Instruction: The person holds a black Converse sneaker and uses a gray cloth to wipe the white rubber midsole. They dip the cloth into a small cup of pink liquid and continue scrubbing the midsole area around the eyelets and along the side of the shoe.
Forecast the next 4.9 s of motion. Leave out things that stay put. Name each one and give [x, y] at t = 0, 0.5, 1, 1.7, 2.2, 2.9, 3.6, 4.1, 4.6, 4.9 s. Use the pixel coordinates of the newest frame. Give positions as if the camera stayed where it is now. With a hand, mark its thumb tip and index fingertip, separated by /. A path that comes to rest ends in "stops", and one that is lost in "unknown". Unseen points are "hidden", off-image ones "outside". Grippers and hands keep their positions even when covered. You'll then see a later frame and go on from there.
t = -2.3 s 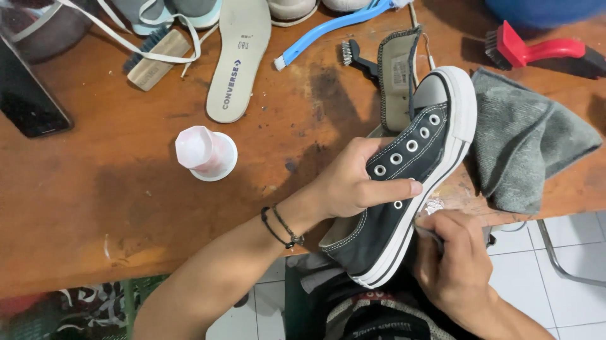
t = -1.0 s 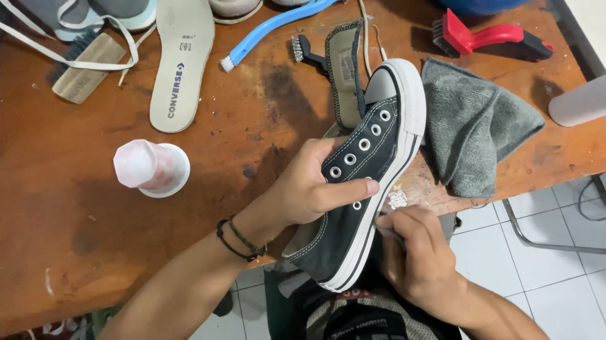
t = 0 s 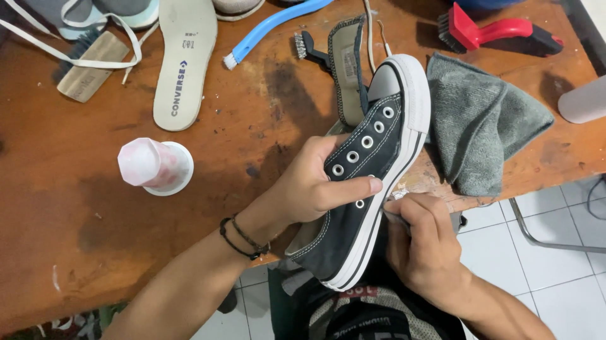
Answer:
gray cloth: [396, 225] [391, 240] [393, 235] [392, 236] [393, 242] [402, 219] [394, 238] [400, 227] [418, 239] [414, 234]
left hand: [381, 183]/[378, 170] [380, 182]/[378, 171] [379, 183]/[379, 173] [379, 181]/[377, 172] [379, 182]/[376, 173] [379, 182]/[379, 173] [377, 182]/[372, 175] [379, 182]/[371, 176] [370, 179]/[375, 167] [368, 181]/[348, 178]
right hand: [399, 212]/[396, 205] [394, 228]/[392, 222] [394, 224]/[395, 216] [396, 227]/[395, 217] [391, 232]/[391, 222] [405, 203]/[399, 197] [393, 227]/[392, 219] [401, 213]/[398, 207] [455, 178]/[447, 172] [447, 178]/[439, 174]

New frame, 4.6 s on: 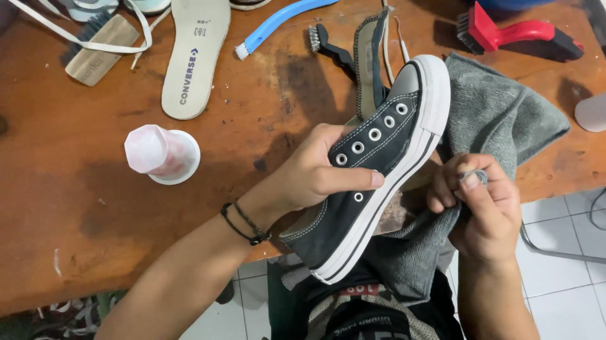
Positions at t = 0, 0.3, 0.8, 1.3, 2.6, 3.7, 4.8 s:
black Converse sneaker: [371, 170] [374, 172] [374, 172] [374, 172] [361, 150] [302, 122] [337, 165]
gray cloth: [426, 241] [422, 236] [421, 237] [422, 237] [407, 262] [500, 206] [375, 326]
gray-green microfiber towel: [499, 115] [499, 115] [499, 115] [499, 115] [499, 115] [494, 127] [416, 187]
left hand: [382, 177]/[387, 166] [381, 179]/[360, 175] [381, 181]/[357, 176] [381, 181]/[358, 176] [374, 163]/[372, 151] [304, 113]/[317, 97] [330, 143]/[327, 148]
right hand: [468, 181]/[460, 174] [459, 181]/[451, 176] [457, 182]/[449, 179] [456, 181]/[450, 178] [395, 257]/[395, 252] [470, 185]/[498, 166] [374, 339]/[327, 302]

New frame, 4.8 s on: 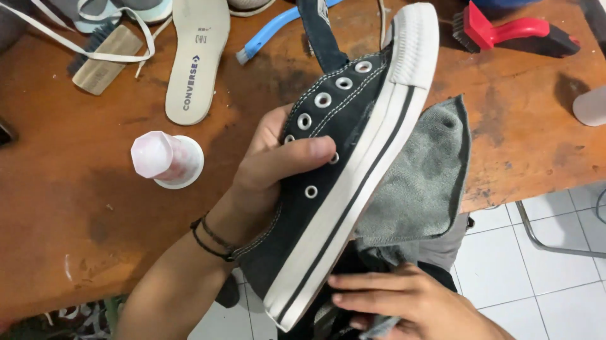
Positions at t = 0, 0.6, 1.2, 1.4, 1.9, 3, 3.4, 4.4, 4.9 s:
black Converse sneaker: [339, 165] [267, 129] [324, 152] [317, 147] [311, 145] [304, 136] [352, 163] [365, 166] [366, 167]
gray cloth: [381, 323] [450, 224] [557, 174] [570, 201] [548, 206] [397, 265] [410, 259] [374, 273] [395, 267]
gray-green microfiber towel: [417, 184] [388, 188] [478, 162] [475, 163] [493, 142] [503, 112] stops
left hand: [332, 145]/[329, 149] [229, 105]/[244, 57] [321, 137]/[319, 140] [316, 130]/[309, 136] [306, 128]/[312, 130] [301, 121]/[312, 119] [366, 150]/[354, 157] [377, 180]/[369, 174] [375, 181]/[367, 174]
right hand: [380, 335]/[333, 300] [426, 220]/[427, 212] [531, 156]/[543, 133] [539, 176]/[577, 148] [509, 194]/[527, 162] [457, 291]/[428, 258] [442, 251]/[442, 229] [357, 277]/[361, 263] [397, 257]/[386, 250]

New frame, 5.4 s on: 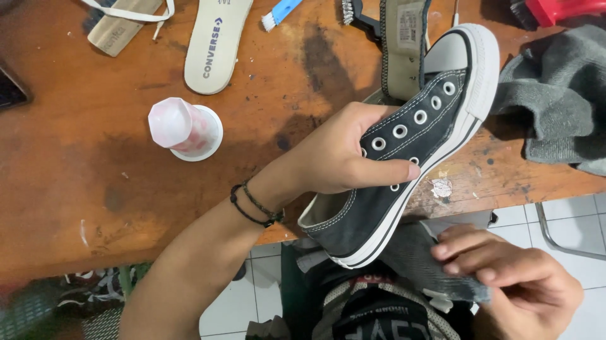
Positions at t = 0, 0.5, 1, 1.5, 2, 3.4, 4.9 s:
gray cloth: [431, 266] [411, 268] [410, 266] [404, 249] [408, 256] [424, 249] [413, 263]
left hand: [417, 167]/[404, 162] [419, 169]/[415, 156] stops
right hand: [486, 290]/[488, 279] [407, 269]/[409, 265] [406, 268]/[414, 261] [394, 236]/[401, 232] [397, 253]/[400, 243] [402, 247]/[452, 256] [395, 263]/[445, 275]

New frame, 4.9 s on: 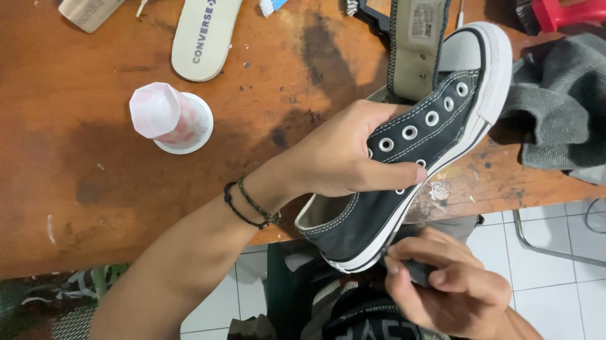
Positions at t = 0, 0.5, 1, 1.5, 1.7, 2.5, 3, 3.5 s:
gray cloth: [415, 270] [418, 270] [431, 257] [443, 231] [433, 255] [418, 267] [437, 241] [436, 238]
left hand: [422, 171]/[424, 160] [422, 172]/[420, 161] [422, 171]/[422, 160] [424, 170]/[418, 161] [423, 171]/[424, 158] [421, 170]/[421, 157] [423, 169]/[433, 141] [411, 164]/[398, 124]
right hand: [395, 269]/[450, 284] [399, 266]/[457, 287] [408, 251]/[463, 269] [418, 218]/[480, 233] [406, 252]/[467, 264] [396, 268]/[454, 278] [412, 235]/[477, 250] [409, 226]/[474, 241]

